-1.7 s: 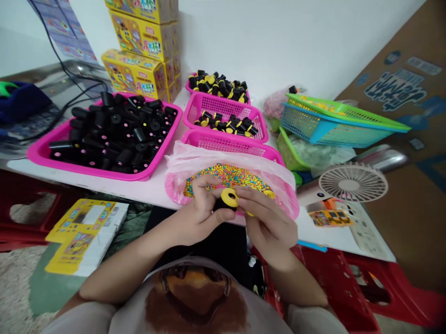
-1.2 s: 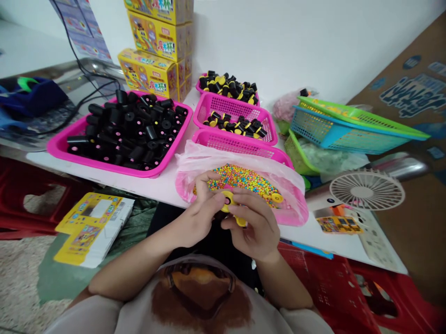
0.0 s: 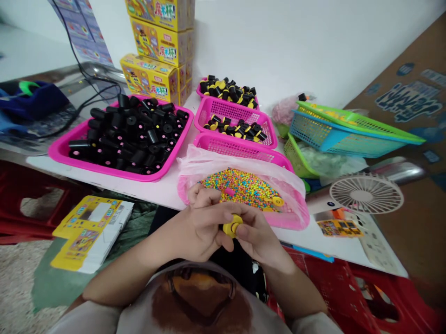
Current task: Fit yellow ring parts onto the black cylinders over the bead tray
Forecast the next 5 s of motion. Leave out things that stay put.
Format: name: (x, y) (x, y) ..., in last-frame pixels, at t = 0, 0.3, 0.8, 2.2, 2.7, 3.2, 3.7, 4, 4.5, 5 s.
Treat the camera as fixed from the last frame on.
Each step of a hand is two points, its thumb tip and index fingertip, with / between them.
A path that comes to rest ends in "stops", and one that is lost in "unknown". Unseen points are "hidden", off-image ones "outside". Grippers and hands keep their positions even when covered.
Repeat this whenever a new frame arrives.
pair of black cylinders: (229, 227) (230, 177) hidden hidden hidden hidden hidden hidden hidden hidden
yellow ring with flip cap: (233, 225) (235, 181) hidden hidden hidden hidden hidden hidden hidden hidden
black cylinder with pink dot: hidden hidden hidden (196, 196) (221, 207) (230, 221) (228, 210) (219, 212) (206, 193) (206, 189)
black cylinder with pink dot: hidden hidden hidden (220, 183) (246, 221) (263, 236) (260, 212) (237, 204) (219, 184) (219, 183)
small pink scoop: (229, 192) (229, 192) (229, 192) (229, 192) (229, 192) (229, 192) (229, 192) (229, 192) (229, 193) (243, 186)
left hand: (235, 238)/(239, 225) (231, 221)/(231, 192) (162, 159)/(162, 145) (214, 173)/(215, 177) (218, 215)/(206, 174) (227, 214)/(240, 206) (240, 227)/(229, 210) (239, 219)/(237, 193) (220, 192)/(229, 181) (223, 193)/(224, 165)
right hand: (232, 234)/(217, 214) (232, 180)/(227, 170) (287, 171)/(287, 153) (236, 217)/(241, 189) (241, 224)/(266, 208) (252, 237)/(284, 230) (255, 220)/(266, 201) (241, 212)/(240, 186) (228, 195)/(225, 198) (245, 186)/(239, 190)

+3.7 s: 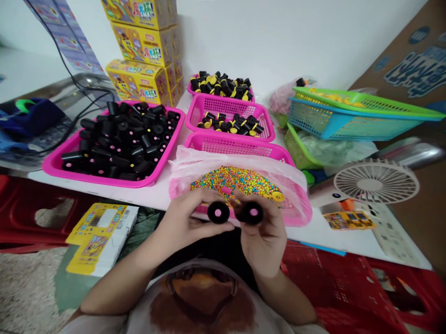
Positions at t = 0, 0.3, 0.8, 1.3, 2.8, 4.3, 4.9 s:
black cylinder with pink dot: (218, 212) (209, 214) (197, 196) (198, 191) (199, 187) (195, 182) (198, 180)
black cylinder with pink dot: (250, 212) (227, 205) (210, 185) (210, 184) (210, 181) (204, 174) (207, 175)
small pink scoop: (226, 190) (226, 190) (226, 192) (240, 184) hidden (223, 174) hidden
left hand: (231, 230)/(219, 213) (230, 221)/(228, 193) (212, 193)/(220, 181) (215, 194)/(214, 165) (216, 190)/(220, 173) (211, 183)/(211, 169) (210, 182)/(211, 170)
right hand: (246, 222)/(256, 201) (232, 213)/(228, 187) (225, 195)/(222, 197) (242, 184)/(236, 188) (230, 171)/(208, 178) (225, 177)/(215, 175) (211, 167)/(193, 179)

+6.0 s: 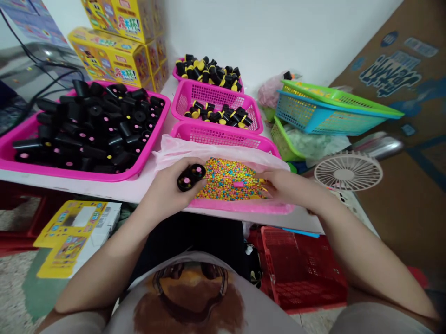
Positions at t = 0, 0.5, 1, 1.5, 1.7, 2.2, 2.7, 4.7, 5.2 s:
black cylinder with pink dot: (185, 181) (205, 207) (204, 215) (201, 210) (203, 211) (201, 214) (189, 214) hidden hidden
black cylinder with pink dot: (197, 172) (222, 200) (221, 209) (220, 206) (222, 207) (220, 208) (207, 209) (213, 213) (208, 219)
yellow ring with flip cap: hidden (224, 196) (223, 205) (221, 198) (224, 200) (222, 201) (207, 202) (211, 211) (203, 221)
left hand: (204, 180)/(204, 165) (230, 210)/(218, 171) (233, 218)/(219, 176) (237, 217)/(216, 171) (240, 216)/(218, 175) (234, 218)/(217, 172) (222, 216)/(201, 164) (204, 206)/(206, 183) (205, 194)/(197, 176)

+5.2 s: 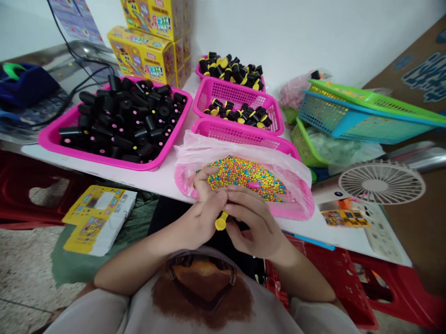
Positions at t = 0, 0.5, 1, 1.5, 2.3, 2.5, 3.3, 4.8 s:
black cylinder with pink dot: (227, 214) (230, 212) (238, 215) (240, 180) hidden hidden hidden hidden
yellow ring with flip cap: (223, 215) (231, 213) (242, 215) (245, 182) hidden hidden hidden hidden
pair of black cylinders: hidden hidden hidden hidden (164, 138) (166, 133) (228, 258) (218, 177)
left hand: (227, 190)/(218, 172) (236, 197)/(228, 177) (232, 223)/(247, 212) (232, 210)/(246, 197) (165, 153)/(171, 132) (169, 145)/(172, 131) (218, 255)/(238, 246) (227, 180)/(232, 169)
right hand: (230, 217)/(220, 206) (237, 220)/(233, 205) (247, 238)/(232, 193) (240, 179)/(234, 173) (304, 218)/(307, 210) (315, 238)/(312, 229) (247, 273)/(225, 216) (258, 187)/(253, 192)

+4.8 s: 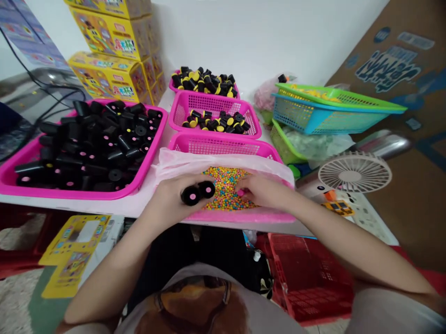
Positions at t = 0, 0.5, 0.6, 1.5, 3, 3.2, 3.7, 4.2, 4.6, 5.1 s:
small pink scoop: (242, 192) (252, 182) (255, 181) (244, 199) hidden hidden (217, 198) (217, 191) (217, 184) (217, 172)
pair of black cylinders: (199, 193) (200, 192) (201, 192) (203, 194) (197, 185) (197, 185) (197, 184) (196, 180) stops
left hand: (208, 196)/(212, 183) (212, 194)/(214, 183) (211, 194)/(213, 185) (212, 196)/(215, 187) (206, 190)/(209, 176) (206, 191)/(209, 178) (210, 189)/(210, 177) (207, 186)/(206, 174) stops
right hand: (245, 194)/(241, 200) (254, 187)/(251, 185) (258, 187)/(248, 183) (245, 201)/(231, 206) (229, 197)/(222, 203) (223, 204)/(213, 209) (219, 200)/(210, 200) (212, 166)/(183, 170) (203, 168)/(177, 179) (230, 163)/(204, 179)

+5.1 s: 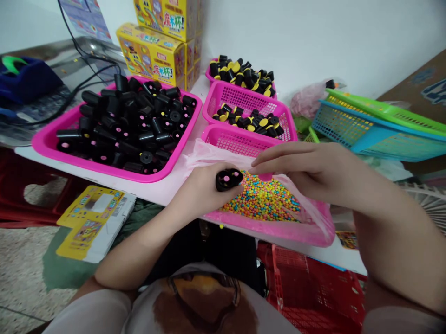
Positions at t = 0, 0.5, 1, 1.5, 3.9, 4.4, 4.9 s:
small pink scoop: (266, 176) (246, 204) stops
pair of black cylinders: (229, 179) (231, 178) (230, 178) (227, 179) (235, 196) (229, 192) (229, 188)
left hand: (240, 188)/(241, 175) (240, 188)/(240, 176) (238, 190)/(239, 176) (233, 191)/(240, 177) (242, 205)/(247, 192) (240, 192)/(253, 181) (243, 189)/(248, 179)
right hand: (279, 169)/(247, 181) (269, 204)/(250, 205) (205, 247)/(204, 245) (237, 221)/(228, 218) unknown

